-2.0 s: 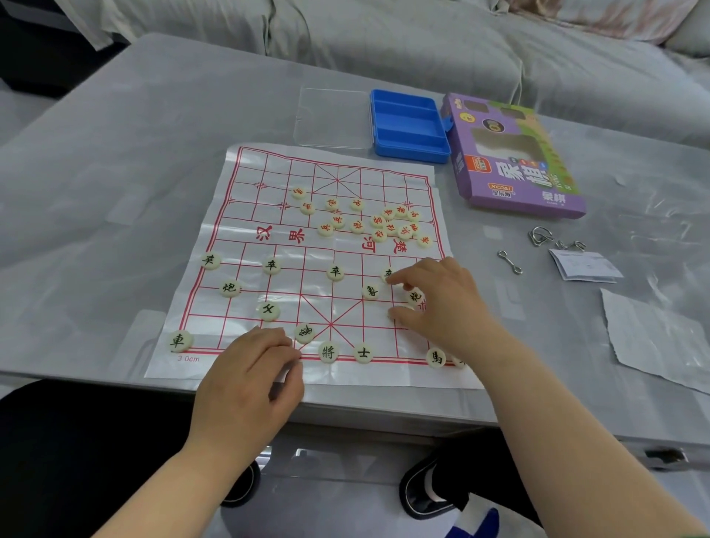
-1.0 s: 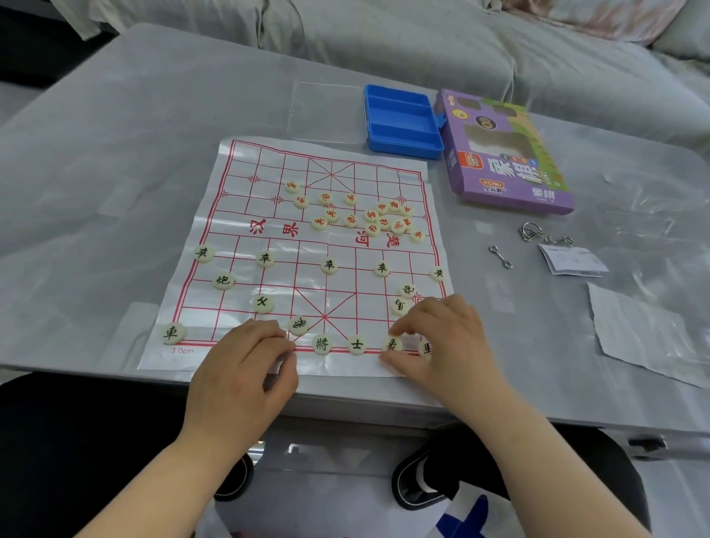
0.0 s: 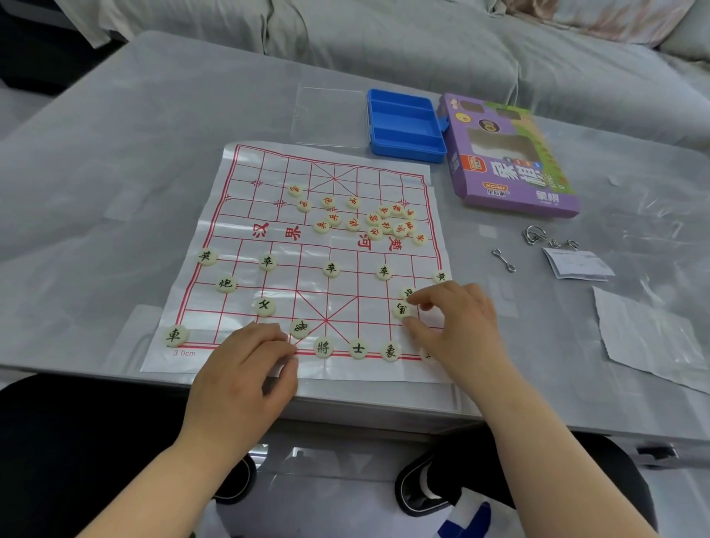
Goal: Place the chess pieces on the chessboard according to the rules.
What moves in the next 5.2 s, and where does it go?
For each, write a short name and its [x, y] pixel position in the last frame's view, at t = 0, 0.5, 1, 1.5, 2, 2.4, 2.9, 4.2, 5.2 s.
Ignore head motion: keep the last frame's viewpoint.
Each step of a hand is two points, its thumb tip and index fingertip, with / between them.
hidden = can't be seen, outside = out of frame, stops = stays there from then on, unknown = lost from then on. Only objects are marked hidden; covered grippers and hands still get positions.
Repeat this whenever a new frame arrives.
black horse chess piece: [402, 308] [400, 306] [337, 303] [207, 345] stops
black advisor chess piece: [264, 306] [264, 306] [264, 306] [264, 306] [264, 306] [264, 306] [264, 332] [255, 344] [255, 344]
left hand: [290, 353]/[287, 349] [288, 345]/[285, 350] [187, 339]/[169, 306] [197, 359]/[176, 311] [196, 360]/[186, 324] [197, 359]/[187, 321] [197, 360]/[187, 322] [207, 350]/[213, 325] [225, 355]/[217, 318]
right hand: [402, 303]/[402, 284] [392, 291]/[392, 277] [327, 292]/[319, 266] [215, 364]/[198, 349] [206, 365]/[200, 345] [244, 306]/[252, 280] [251, 319]/[233, 305] [338, 314]/[328, 294] [263, 314]/[282, 295]

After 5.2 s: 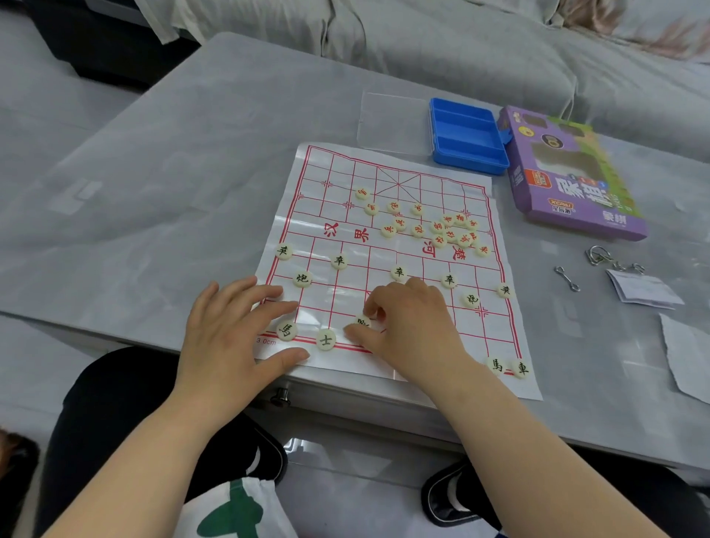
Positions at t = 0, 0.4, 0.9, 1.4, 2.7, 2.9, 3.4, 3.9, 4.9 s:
black advisor chess piece: [325, 338] [325, 338] [325, 338] [325, 338] [325, 338] [325, 338] [327, 340] [363, 341] [361, 345]
black elephant chess piece: [364, 323] [362, 325] [362, 342] [366, 348] [360, 345] [353, 339] [307, 333] [329, 338] [328, 338]
left hand: [306, 347]/[292, 311] [305, 346]/[293, 311] [306, 348]/[293, 310] [355, 364]/[357, 321] [363, 355]/[367, 322] [356, 341]/[365, 307] [309, 339]/[311, 291] [336, 345]/[339, 304] [295, 334]/[312, 300]
right hand: [340, 311]/[354, 295] [351, 315]/[337, 293] [352, 362]/[361, 335] [448, 336]/[438, 320] [405, 362]/[402, 345] [400, 352]/[394, 341] [308, 380]/[316, 344] [347, 361]/[355, 341] [343, 360]/[347, 335]

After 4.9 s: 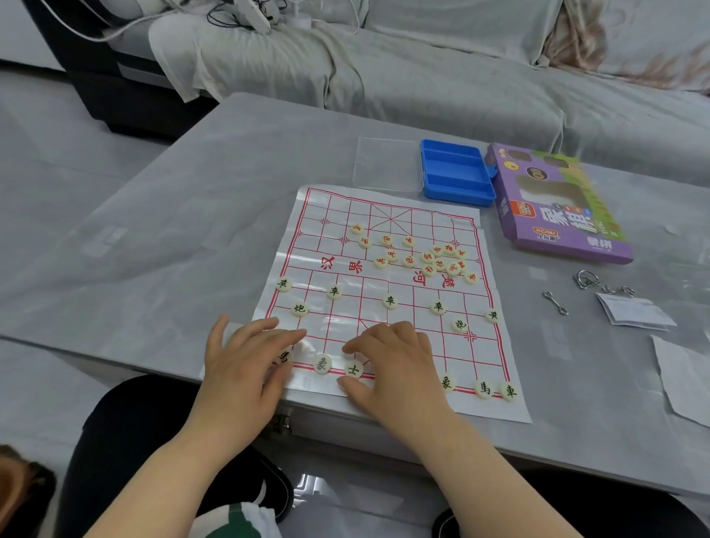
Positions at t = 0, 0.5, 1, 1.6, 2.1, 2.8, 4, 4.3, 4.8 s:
red soldier chess piece: [380, 263] [380, 263] [380, 263] [380, 263] [380, 263] [380, 260] [319, 236] [304, 232] [300, 232]
left hand: [289, 359]/[305, 328] [288, 362]/[297, 333] [296, 365]/[300, 331] [294, 237]/[304, 230] [312, 228]/[302, 229] [301, 225]/[301, 229] [283, 230]/[294, 225] stops
right hand: [335, 384]/[339, 360] [317, 376]/[321, 367] [344, 397]/[345, 378] [410, 280]/[403, 265] [406, 250]/[401, 238] [366, 250]/[368, 239] [309, 228]/[308, 219] [298, 226]/[294, 215] [297, 222]/[302, 209]

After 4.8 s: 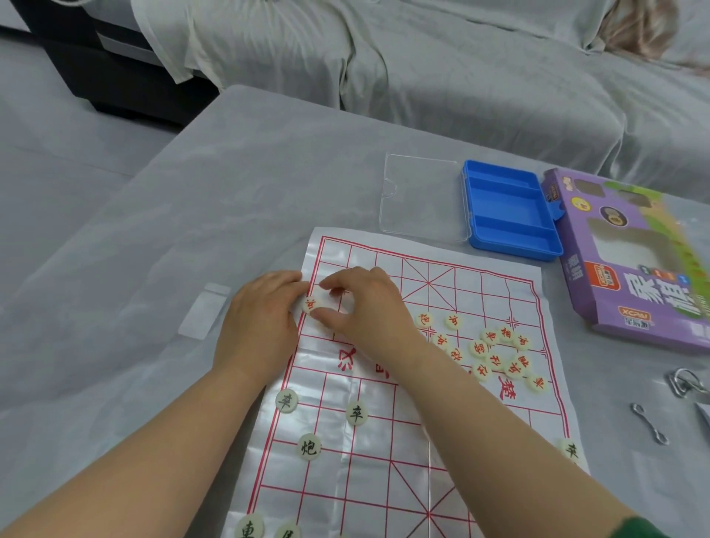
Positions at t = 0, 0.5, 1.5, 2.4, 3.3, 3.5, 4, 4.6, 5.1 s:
red soldier chess piece: [440, 341] [440, 341] [366, 315] stops
red cannon chess piece: [455, 355] [455, 355] [455, 355] [455, 355] [455, 355] [456, 353] [440, 347] [438, 347] [422, 317]
left hand: [286, 302]/[300, 289] [296, 299]/[303, 288] [303, 293]/[304, 292] [305, 294]/[304, 294] stops
right hand: [309, 302]/[314, 275] [444, 341]/[443, 316] [357, 305]/[357, 285] [428, 332]/[426, 301] [461, 361]/[456, 320] [448, 351]/[442, 320] [426, 339]/[418, 312] [432, 344]/[417, 320] [410, 316]/[399, 292]

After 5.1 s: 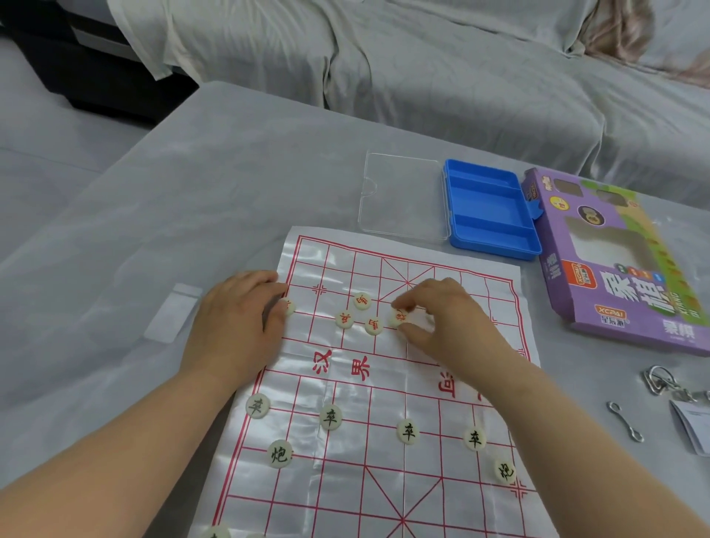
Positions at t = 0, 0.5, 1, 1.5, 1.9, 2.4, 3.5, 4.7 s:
red cannon chess piece: [399, 317] [320, 283] [320, 289] stops
red-lettered round chess piece: [362, 301] [362, 301] [362, 301] [376, 292] [503, 297] [458, 299] hidden hidden
red soldier chess piece: [436, 316] [436, 316] [436, 316] [436, 316] [436, 316] [436, 316] [427, 314] [407, 328]
left hand: [283, 296]/[281, 294] [277, 296]/[282, 298] [281, 295]/[281, 296] [286, 295]/[281, 295] [293, 296]/[282, 291] stops
right hand: [388, 316]/[377, 292] [321, 282]/[303, 272] [362, 284]/[348, 265] [364, 292]/[360, 275] [489, 299]/[485, 284] [450, 298]/[445, 281] [421, 316]/[420, 297] [396, 324]/[390, 300]

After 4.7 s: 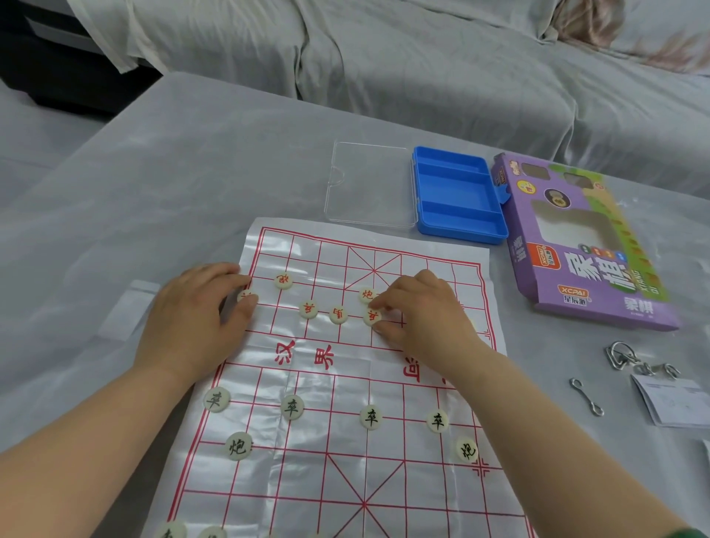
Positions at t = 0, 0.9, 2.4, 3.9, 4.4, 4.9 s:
red cannon chess piece: [367, 295] [363, 294] [459, 304] stops
red soldier chess piece: [467, 325] [467, 325] [467, 325] [467, 325] [484, 329] [494, 333]
right hand: [360, 312]/[356, 288] [353, 288]/[366, 278] [449, 298]/[451, 287] [474, 322]/[466, 309] [475, 330]/[468, 313] [487, 334]/[478, 318]

